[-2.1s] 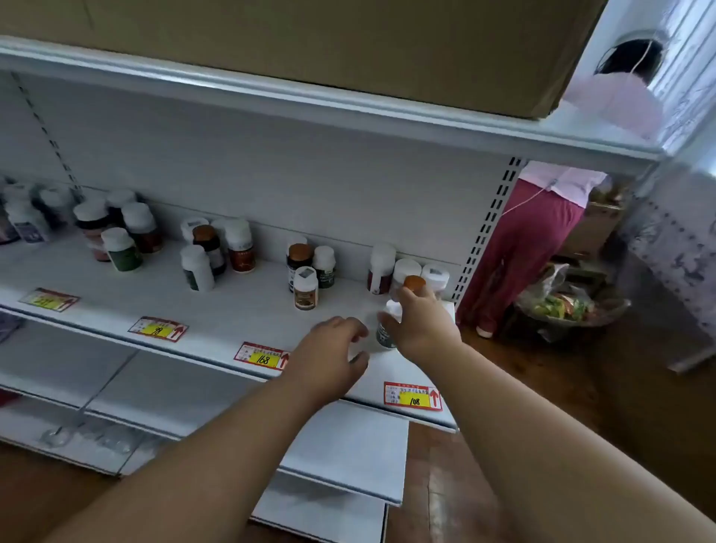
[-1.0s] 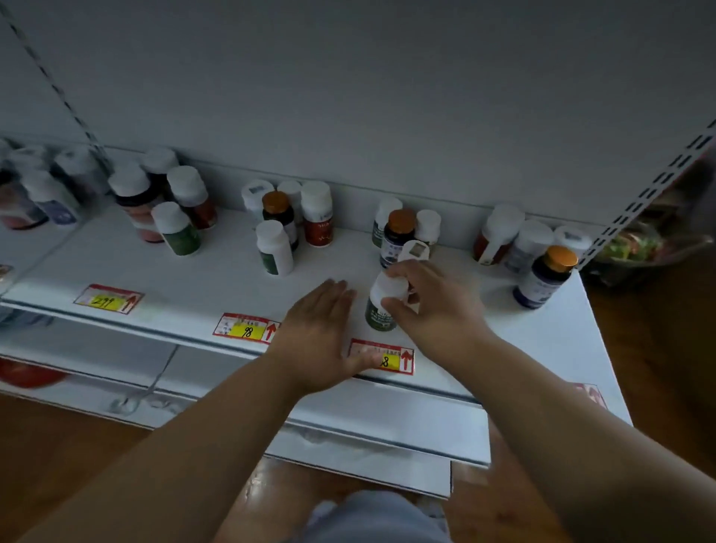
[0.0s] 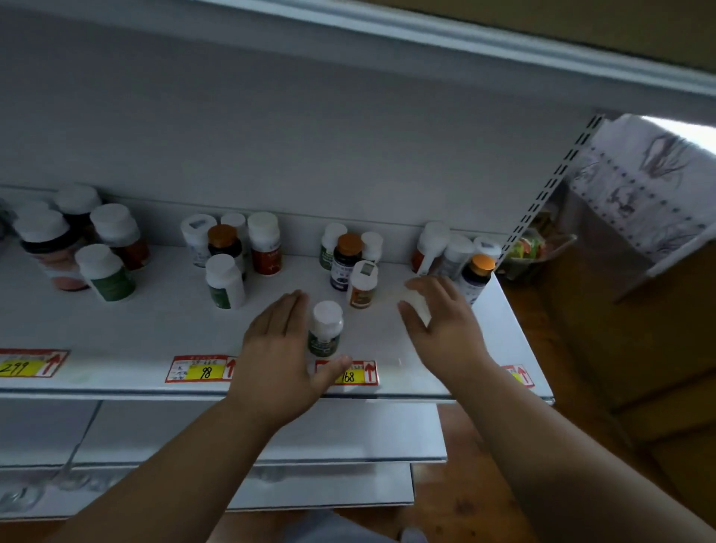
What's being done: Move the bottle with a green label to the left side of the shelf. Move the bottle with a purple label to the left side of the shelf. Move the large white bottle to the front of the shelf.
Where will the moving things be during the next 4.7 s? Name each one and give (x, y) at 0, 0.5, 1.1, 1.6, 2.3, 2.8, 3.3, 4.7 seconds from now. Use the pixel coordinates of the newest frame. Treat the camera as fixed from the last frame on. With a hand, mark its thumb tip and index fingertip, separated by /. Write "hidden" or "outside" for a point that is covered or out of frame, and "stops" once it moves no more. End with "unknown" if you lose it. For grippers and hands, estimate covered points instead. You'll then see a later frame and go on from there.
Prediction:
purple-label bottle with orange cap: (474, 278) (473, 292) (370, 332) (183, 307) (178, 319) stops
large white bottle with barcode lid: (486, 249) (486, 249) (486, 249) (486, 249) (486, 249) (486, 249) (479, 257) (476, 331)
left hand: (348, 353)/(302, 298) (463, 336)/(447, 303) (385, 354)/(370, 335) (189, 355)/(162, 289) (188, 366)/(177, 300) (293, 341)/(284, 310) (470, 313)/(456, 289) (471, 355)/(449, 325)
right hand: (402, 302)/(407, 284) (473, 276)/(473, 261) (373, 299)/(370, 284) (164, 303)/(172, 281) (157, 320)/(164, 296) (326, 286)/(334, 266) (484, 261)/(479, 238) (475, 337)/(475, 312)

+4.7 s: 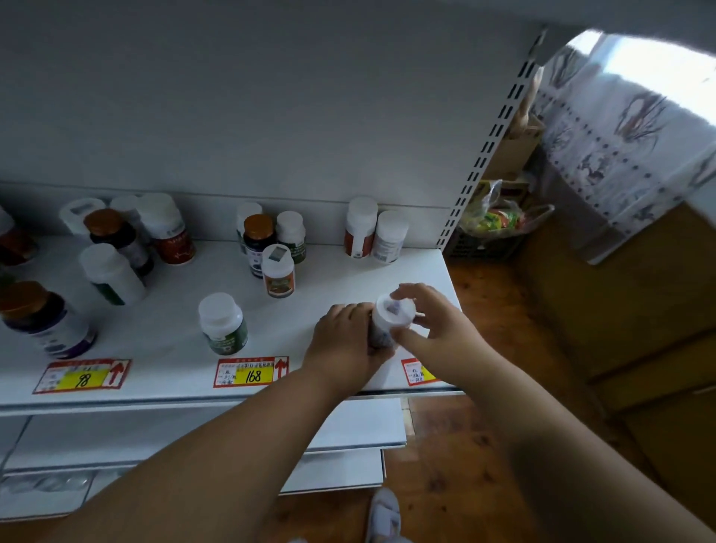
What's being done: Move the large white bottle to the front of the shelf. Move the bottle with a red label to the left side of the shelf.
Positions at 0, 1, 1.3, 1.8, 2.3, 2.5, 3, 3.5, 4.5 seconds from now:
large white bottle: (389, 236) (401, 255) (429, 286) (432, 304) (415, 320) (421, 319) (414, 320) stops
white bottle with red label: (359, 227) (359, 227) (359, 227) (359, 227) (359, 227) (359, 227) (355, 233) (342, 256) outside
left hand: (398, 344)/(378, 312) (410, 275)/(395, 260) (416, 303)/(426, 278) (411, 340)/(412, 280) (395, 322)/(397, 289) (408, 337)/(399, 275) (361, 285)/(344, 253) (365, 299)/(361, 279) outside
right hand: (393, 326)/(391, 299) (410, 210)/(415, 213) (443, 251)/(447, 237) (445, 303)/(445, 274) (421, 329)/(419, 299) (419, 299)/(415, 274) (355, 227)/(363, 207) (343, 194)/(333, 207) outside

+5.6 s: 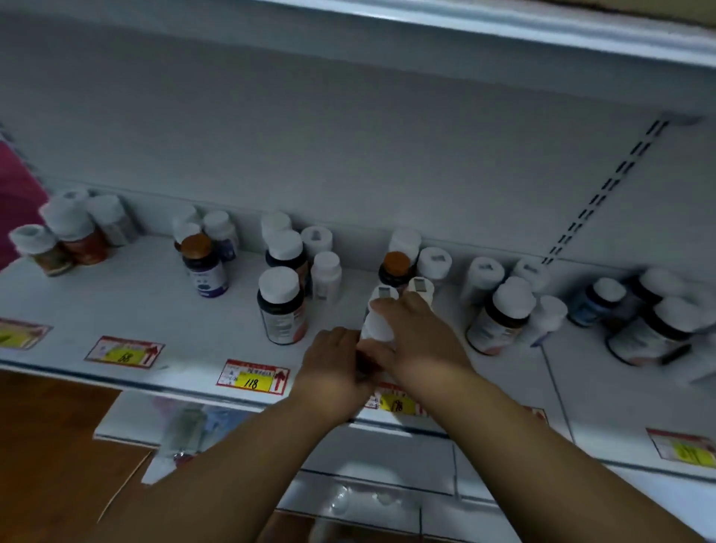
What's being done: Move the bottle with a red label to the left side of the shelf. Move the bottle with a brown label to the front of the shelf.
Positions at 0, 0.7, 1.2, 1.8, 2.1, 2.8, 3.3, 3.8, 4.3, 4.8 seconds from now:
small white bottle with orange-brown label: outside outside outside outside outside outside outside (510, 367) (492, 369) (499, 362)
left hand: (376, 364)/(357, 360) (418, 376)/(396, 337) outside outside outside outside outside (543, 418)/(475, 364) (520, 409)/(462, 367) (618, 447)/(594, 403)
right hand: (358, 337)/(371, 295) (457, 337)/(467, 306) outside outside outside outside outside (524, 369)/(511, 334) (497, 372)/(493, 341) (638, 403)/(642, 370)

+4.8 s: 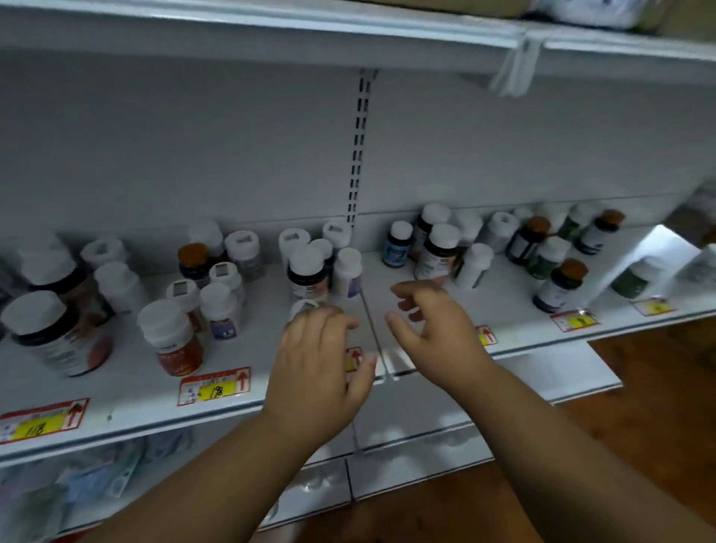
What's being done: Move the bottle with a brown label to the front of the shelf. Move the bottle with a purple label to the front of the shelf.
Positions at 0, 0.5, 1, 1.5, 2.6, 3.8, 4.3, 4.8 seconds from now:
purple-label bottle with orange cap: (599, 232) (599, 232) (599, 232) (612, 234) (580, 281) (583, 276) stops
white bottle with green label: hidden hidden (678, 209) (678, 209) (678, 209) (668, 215) (695, 242) (684, 259)
left hand: (369, 355)/(352, 326) (636, 318)/(622, 295) (647, 243)/(642, 223) (645, 238)/(630, 214) (572, 291)/(560, 267) (658, 230)/(632, 207) (664, 276)/(637, 233) (658, 278)/(635, 249)
right hand: (389, 314)/(390, 287) (673, 289)/(672, 269) (653, 215)/(651, 202) (627, 218)/(625, 214) (588, 277)/(577, 254) (647, 206)/(637, 202) (672, 244)/(673, 231) (664, 248)/(641, 239)

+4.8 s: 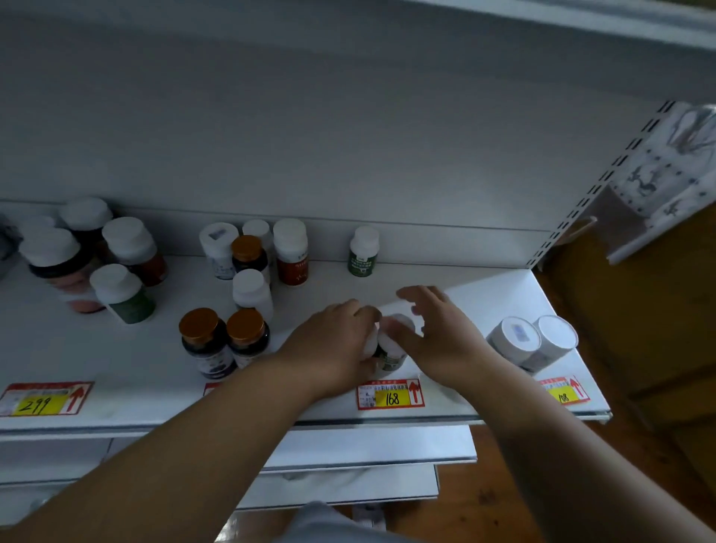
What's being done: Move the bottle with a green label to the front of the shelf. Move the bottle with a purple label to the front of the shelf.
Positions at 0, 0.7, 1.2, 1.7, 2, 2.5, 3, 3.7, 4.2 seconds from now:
white bottle with green label: (369, 341) hidden hidden hidden (353, 350) stops
white bottle with green label: (362, 252) (382, 265) (427, 344) (428, 350) (421, 357) stops
white bottle with green label: (253, 291) (253, 291) (253, 291) (253, 291) (252, 288) (252, 283) (172, 256) (378, 287) (360, 296)
left hand: (388, 357)/(384, 307) (406, 356)/(394, 296) (402, 353)/(398, 312) (412, 356)/(403, 290) (300, 321)/(283, 286) (202, 286)/(210, 263) (192, 297)/(160, 249) (355, 353)/(343, 316) (363, 353)/(349, 321)
right hand: (383, 318)/(392, 294) (387, 246)/(391, 229) (429, 342)/(426, 306) (421, 330)/(415, 292) (329, 274)/(315, 254) (257, 278)/(241, 255) (178, 233)/(171, 209) (386, 270)/(386, 231) (356, 307)/(344, 278)

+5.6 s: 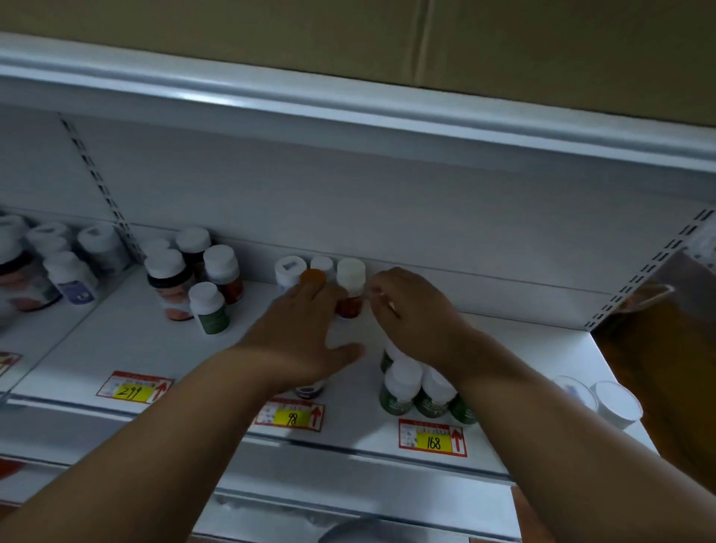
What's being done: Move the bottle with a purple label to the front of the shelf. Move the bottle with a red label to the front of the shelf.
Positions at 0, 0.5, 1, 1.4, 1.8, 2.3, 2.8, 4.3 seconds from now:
purple-label bottle with orange cap: (310, 389) (310, 389) (310, 389) (310, 389) (301, 367) (302, 365) (278, 359) hidden
purple-label bottle with orange cap: (313, 280) (304, 296) (296, 283) (347, 304) (323, 370) (325, 365) (325, 365) hidden
white bottle with red label: (350, 288) (350, 288) (350, 288) (350, 288) (350, 288) (344, 288) (294, 273) outside
left hand: (365, 345)/(351, 286) (282, 303)/(285, 271) (296, 316)/(289, 266) (315, 354)/(327, 295) (312, 370)/(302, 345) (307, 369)/(311, 334) (285, 302)/(288, 265) outside
right hand: (375, 296)/(373, 295) (307, 277)/(309, 273) (308, 246)/(320, 256) (355, 291)/(365, 269) (320, 365)/(327, 347) (337, 270)/(349, 248) (287, 235)/(303, 227) outside

